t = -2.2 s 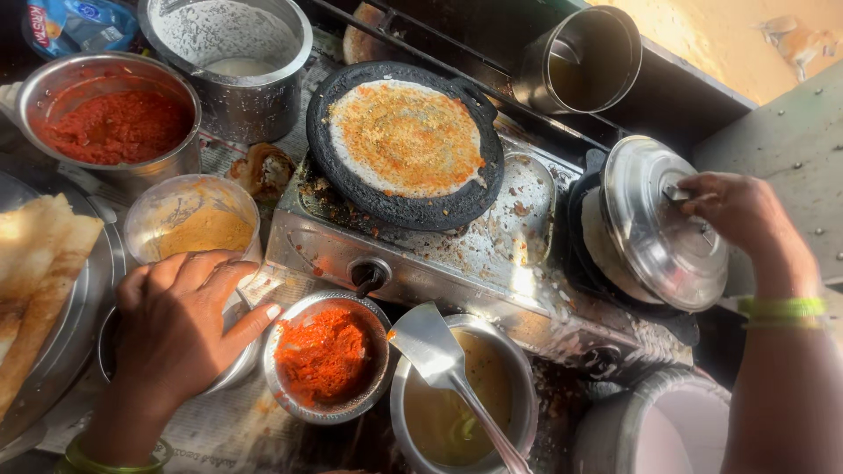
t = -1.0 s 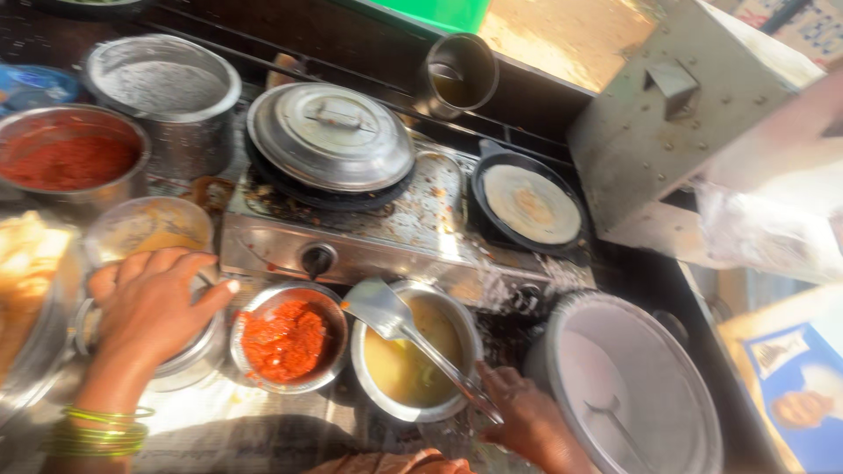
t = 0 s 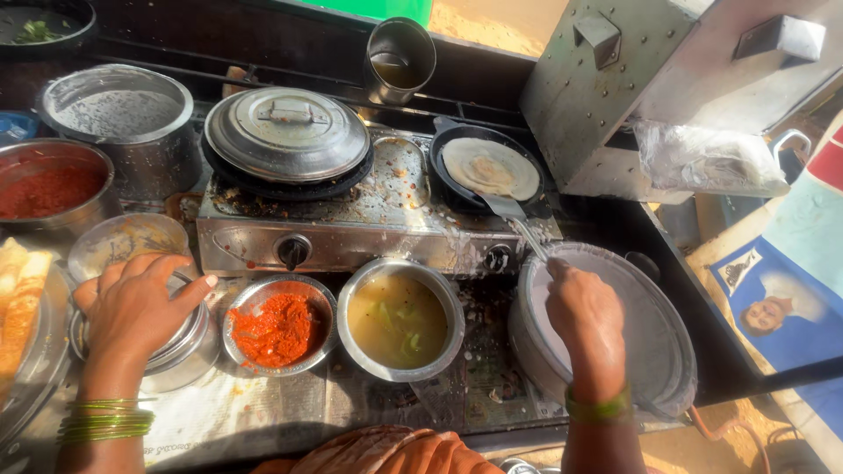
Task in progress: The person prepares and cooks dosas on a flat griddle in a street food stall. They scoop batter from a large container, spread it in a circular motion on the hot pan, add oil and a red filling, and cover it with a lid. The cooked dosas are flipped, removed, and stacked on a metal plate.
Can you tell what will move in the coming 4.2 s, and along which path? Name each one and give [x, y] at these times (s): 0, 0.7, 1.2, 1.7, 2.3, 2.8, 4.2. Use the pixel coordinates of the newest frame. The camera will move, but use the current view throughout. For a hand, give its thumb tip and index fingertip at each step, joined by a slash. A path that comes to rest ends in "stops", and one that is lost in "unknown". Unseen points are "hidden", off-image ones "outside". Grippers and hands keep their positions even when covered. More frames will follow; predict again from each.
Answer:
steel spatula: [519, 225] [518, 218] [546, 157] [545, 184] [540, 196] [573, 196] [223, 368]
small plain dosa: [490, 169] [486, 173] [548, 102] [491, 167] [494, 165] outside outside
left hand: [211, 286]/[186, 267] [214, 291]/[188, 272] [212, 291]/[185, 272] [215, 292]/[186, 272] [211, 294]/[185, 275] [208, 290]/[181, 272] outside
right hand: [561, 282]/[552, 261] [540, 252]/[538, 230] [558, 203]/[556, 180] [580, 238]/[580, 214] [556, 238]/[563, 213] [622, 235]/[619, 216] [325, 457]/[314, 411]

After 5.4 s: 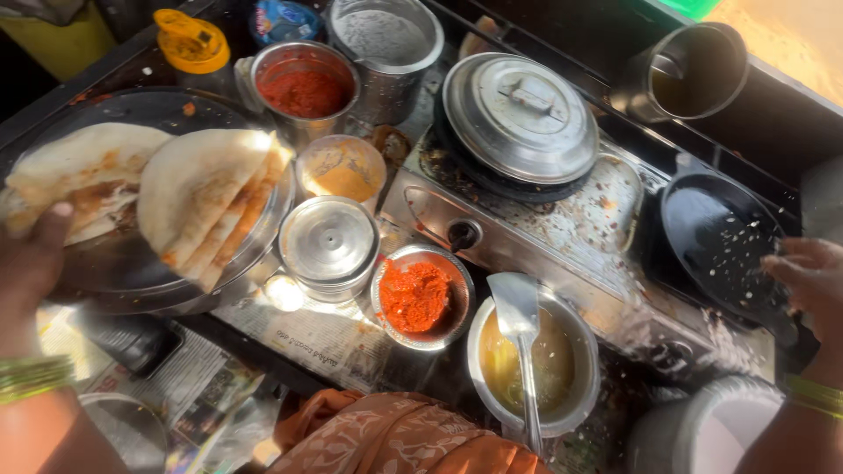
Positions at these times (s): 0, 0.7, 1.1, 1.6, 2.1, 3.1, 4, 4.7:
round steel lid with handle: [519, 117] [519, 117] [519, 117] [519, 117] [519, 117] [519, 117] [488, 99] [370, 94]
large folded browned dosa: [84, 179] [101, 169] [100, 163] [118, 158] [54, 143] [64, 464] hidden hidden
shallow steel dish: [121, 432] [121, 432] [121, 432] [121, 432] [121, 432] outside hidden hidden
left hand: [67, 210]/[38, 235] [73, 176]/[24, 191] [78, 153]/outside [99, 114]/[87, 112] outside [13, 441]/[16, 428] [401, 314]/[385, 241] [246, 274]/[207, 236]
right hand: [769, 249]/[784, 234] [728, 312]/[751, 297] [705, 351]/[717, 328] [674, 359]/[685, 335] [316, 275]/[311, 250] [129, 463]/[129, 436] [493, 78]/[499, 58] [460, 190]/[461, 163]

